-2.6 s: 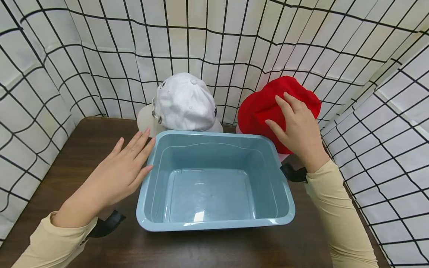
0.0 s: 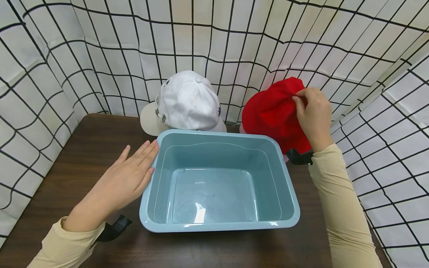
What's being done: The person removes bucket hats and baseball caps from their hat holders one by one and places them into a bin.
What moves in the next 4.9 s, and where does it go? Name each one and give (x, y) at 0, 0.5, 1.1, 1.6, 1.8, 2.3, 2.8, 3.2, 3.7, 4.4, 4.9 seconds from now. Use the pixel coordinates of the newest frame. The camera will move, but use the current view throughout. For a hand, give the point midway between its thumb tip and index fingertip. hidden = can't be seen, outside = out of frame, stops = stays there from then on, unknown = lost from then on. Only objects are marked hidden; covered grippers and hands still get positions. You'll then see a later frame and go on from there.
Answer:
red cap: (279, 114) (278, 114) (277, 110) (269, 110) (267, 113) (267, 114) (255, 128) (250, 125) (251, 131) (241, 139) (237, 139)
right hand: (287, 94) (291, 89) (297, 83) (287, 86) (278, 91) (274, 95) (261, 100) (253, 98) (244, 113) (228, 145) (219, 152)

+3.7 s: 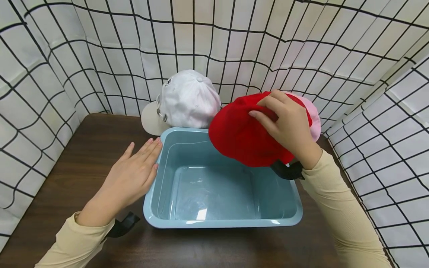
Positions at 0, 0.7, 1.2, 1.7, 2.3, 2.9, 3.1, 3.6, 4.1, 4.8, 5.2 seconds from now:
red cap: (253, 130) (242, 138) (238, 138) (236, 139) (220, 152) (215, 173) (214, 180) (213, 182) (211, 186) (216, 192) (216, 192)
right hand: (245, 112) (229, 144) (221, 152) (220, 158) (209, 176) (205, 196) (204, 201) (204, 207) (203, 202) (214, 187) (211, 181)

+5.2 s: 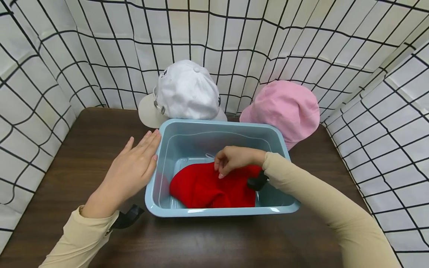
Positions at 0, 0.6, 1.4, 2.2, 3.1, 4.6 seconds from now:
right hand: (210, 174) (216, 153) (248, 122) (280, 100) (284, 95) (289, 91)

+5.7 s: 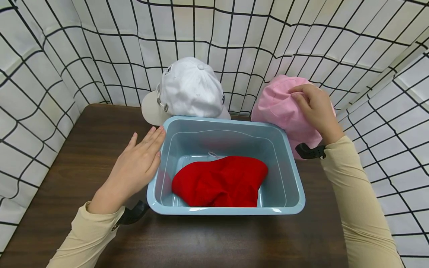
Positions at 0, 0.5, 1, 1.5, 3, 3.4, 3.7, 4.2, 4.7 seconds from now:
pink bucket hat: (290, 112) (290, 111) (289, 109) (286, 106) (269, 106) (269, 114) (269, 117) (263, 118) (253, 136)
right hand: (284, 93) (276, 105) (289, 96) (288, 98) (256, 122) (241, 135) (238, 143) (237, 148) (232, 168)

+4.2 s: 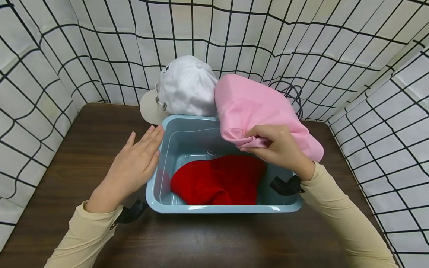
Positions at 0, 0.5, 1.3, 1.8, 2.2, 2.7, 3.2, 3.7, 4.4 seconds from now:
pink bucket hat: (262, 117) (251, 135) (252, 135) (242, 146) (228, 146) (221, 162) (220, 168) (219, 171) (218, 173)
right hand: (236, 147) (231, 167) (227, 150) (213, 171) (197, 172) (199, 191) (204, 198) (201, 196) (213, 194)

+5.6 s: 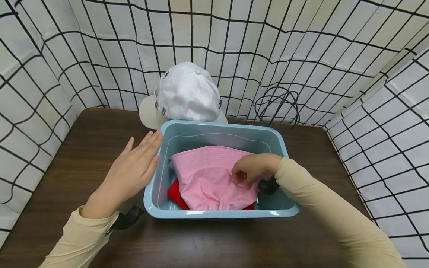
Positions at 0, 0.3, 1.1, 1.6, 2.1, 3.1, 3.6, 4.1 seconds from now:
right hand: (232, 185) (234, 183) (226, 181) (219, 170) (214, 154) (208, 116) (204, 97) (198, 90)

